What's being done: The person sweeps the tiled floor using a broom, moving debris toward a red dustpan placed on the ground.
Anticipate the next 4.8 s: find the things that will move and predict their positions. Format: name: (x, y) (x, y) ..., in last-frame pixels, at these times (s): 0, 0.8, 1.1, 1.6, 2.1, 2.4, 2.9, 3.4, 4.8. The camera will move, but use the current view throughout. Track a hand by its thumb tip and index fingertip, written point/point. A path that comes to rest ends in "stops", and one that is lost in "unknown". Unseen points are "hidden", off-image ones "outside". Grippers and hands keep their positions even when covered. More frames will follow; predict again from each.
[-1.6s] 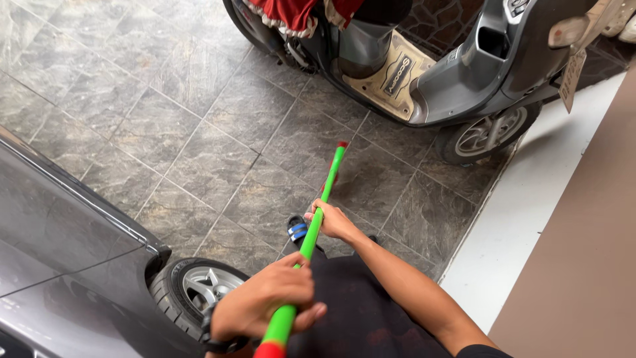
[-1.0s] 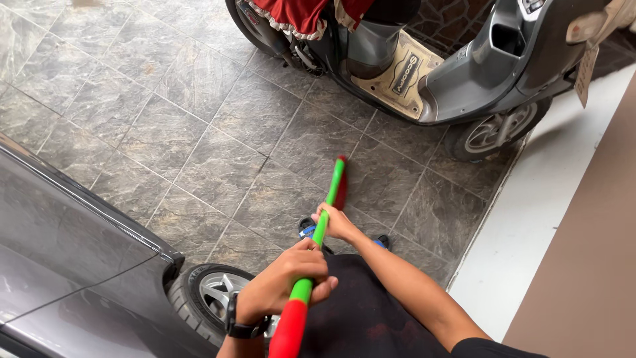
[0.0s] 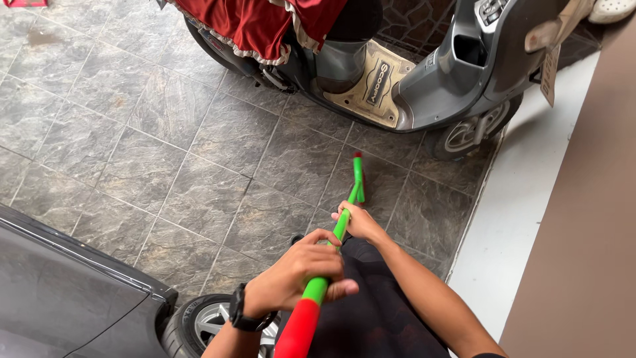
green broom with red grip and bristles: (339, 230) (345, 209) (371, 193) (339, 218) (365, 224) (333, 233) (352, 237) (302, 254) (350, 258)
left hand: (352, 292)/(328, 285) (368, 249)/(349, 251) (375, 219)/(369, 215) (365, 268)/(343, 270) (379, 260)/(367, 262) (361, 301)/(333, 308) (358, 275)/(346, 280) (294, 324)/(276, 329) (346, 315)/(333, 315)
right hand: (335, 217)/(344, 218) (341, 194)/(349, 194) (374, 177)/(382, 170) (332, 199)/(340, 193) (361, 205)/(367, 201) (327, 211)/(335, 206) (348, 219)/(354, 213) (309, 229)/(317, 225) (353, 234)/(365, 233)

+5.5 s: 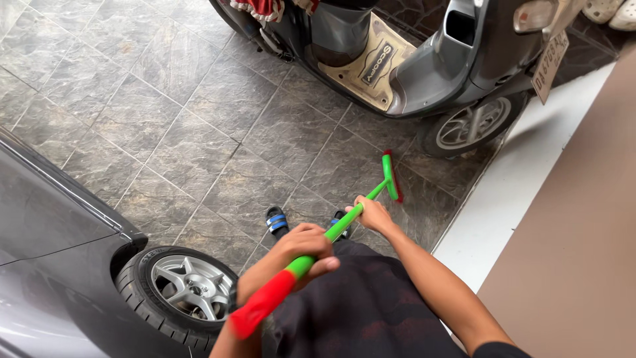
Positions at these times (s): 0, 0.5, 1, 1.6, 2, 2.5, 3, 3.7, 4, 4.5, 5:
green broom with red grip and bristles: (339, 228) (388, 230) (323, 234) (327, 240) (302, 243) (313, 236) (310, 223) (268, 215) (298, 203) (260, 189) (315, 180)
left hand: (338, 267)/(324, 261) (380, 260)/(373, 256) (325, 306)/(297, 304) (321, 283)/(307, 286) (281, 315)/(262, 317) (304, 277)/(290, 284) (288, 291)/(278, 291) (238, 273)/(218, 274) (252, 227)/(255, 226) (239, 225)/(220, 225) (285, 201)/(278, 199)
right hand: (347, 207)/(358, 206) (397, 220)/(403, 207) (323, 217)/(335, 211) (333, 227)/(342, 225) (312, 214)/(324, 210) (319, 217)/(329, 214) (324, 200)/(332, 195) (283, 198)/(291, 195) (330, 196)/(332, 186) (270, 181)/(281, 179) (333, 171)/(340, 161)

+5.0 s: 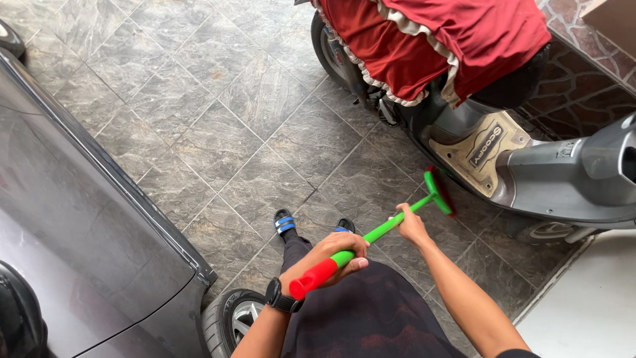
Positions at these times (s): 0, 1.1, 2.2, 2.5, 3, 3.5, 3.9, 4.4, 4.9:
green broom with red grip and bristles: (379, 232) (339, 221) (335, 201) (318, 217) (324, 227) (271, 216) (296, 235) (257, 222) (308, 215)
left hand: (367, 265)/(359, 260) (331, 255)/(322, 251) (326, 241)/(317, 239) (308, 263)/(294, 258) (297, 257)/(293, 256) (230, 287)/(215, 273) (258, 253)/(254, 249) (203, 297)/(175, 288) (283, 244)/(275, 243)
right hand: (389, 218)/(398, 209) (349, 203)/(356, 203) (350, 187)/(354, 172) (320, 203)/(335, 199) (334, 217)/(347, 208) (287, 194)/(298, 193) (317, 227)/(321, 222) (279, 204)/(290, 205) (323, 200)/(331, 200)

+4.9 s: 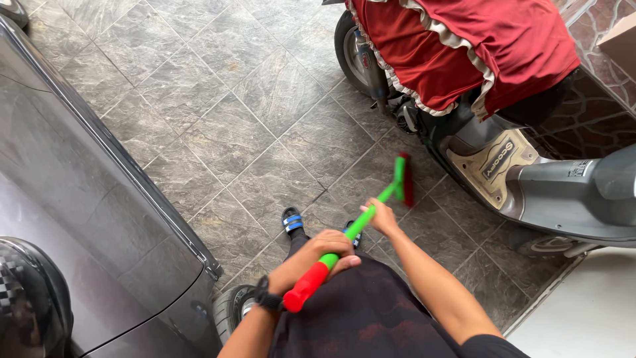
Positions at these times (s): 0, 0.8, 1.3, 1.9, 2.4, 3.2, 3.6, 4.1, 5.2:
green broom with red grip and bristles: (357, 227) (349, 248) (320, 231) (301, 212) (275, 207) (262, 218) (305, 234) (292, 214) (195, 131)
left hand: (359, 264)/(348, 262) (347, 281)/(329, 280) (310, 315)/(283, 308) (278, 236)/(260, 234) (215, 238)/(202, 233) (232, 278)/(208, 275) (276, 259)/(257, 262) (284, 275)/(263, 275) (97, 132)/(77, 119)
right hand: (360, 208)/(367, 208) (355, 241)/(358, 236) (324, 206)/(334, 207) (314, 206)/(323, 207) (300, 199)/(308, 201) (270, 196)/(281, 194) (324, 231)/(327, 226) (297, 194)/(306, 192) (227, 141)/(241, 145)

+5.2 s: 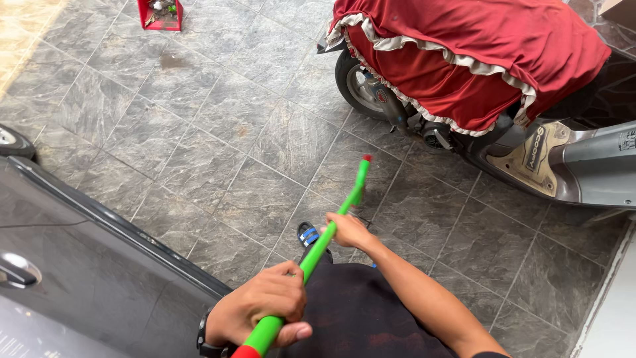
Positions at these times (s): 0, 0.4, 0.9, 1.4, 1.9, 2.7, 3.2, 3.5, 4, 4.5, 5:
green broom with red grip and bristles: (318, 249) (307, 245) (281, 238) (291, 224) (313, 222) (312, 200) (351, 175) (365, 158) (346, 178) (321, 172) (317, 185)
left hand: (311, 329)/(286, 322) (287, 269)/(271, 270) (243, 276)/(224, 277) (272, 244)/(258, 246) (284, 248)/(271, 249) (308, 225)/(288, 229) (375, 185)/(364, 191) (381, 170)/(376, 171) (362, 206)/(342, 204) (317, 179)/(303, 183) (292, 187)/(278, 190)
right hand: (321, 229)/(332, 226) (327, 239)/(327, 234) (311, 227)/(312, 222) (304, 213)/(312, 211) (339, 214)/(339, 207) (319, 188)/(327, 185) (346, 170)/(352, 167) (367, 151)/(364, 140) (344, 170)/(353, 166) (324, 169)/(333, 167) (331, 189)/(341, 189)

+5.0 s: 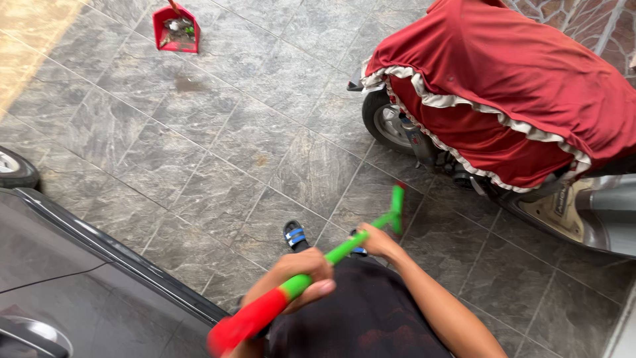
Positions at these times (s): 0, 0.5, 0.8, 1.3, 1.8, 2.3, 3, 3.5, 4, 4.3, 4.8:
green broom with red grip and bristles: (343, 250) (316, 241) (299, 244) (291, 230) (321, 253) (255, 239) (297, 252) (226, 209) (253, 206) (221, 197) (243, 213)
left hand: (335, 291)/(318, 290) (313, 285)/(291, 283) (270, 293)/(245, 295) (268, 268)/(250, 265) (287, 278)/(275, 275) (214, 298)/(193, 296) (266, 274)/(251, 274) (172, 251)/(153, 245) (208, 210)/(197, 213) (170, 228)/(146, 221) (193, 215)/(174, 219)
right hand: (349, 238)/(359, 237) (316, 228)/(327, 226) (312, 229)/(325, 227) (299, 218)/(310, 216) (338, 248)/(343, 244) (272, 221)/(281, 219) (311, 250)/(317, 247) (249, 201)/(260, 201) (277, 202)/(287, 204) (246, 189)/(258, 190) (269, 218)/(275, 215)

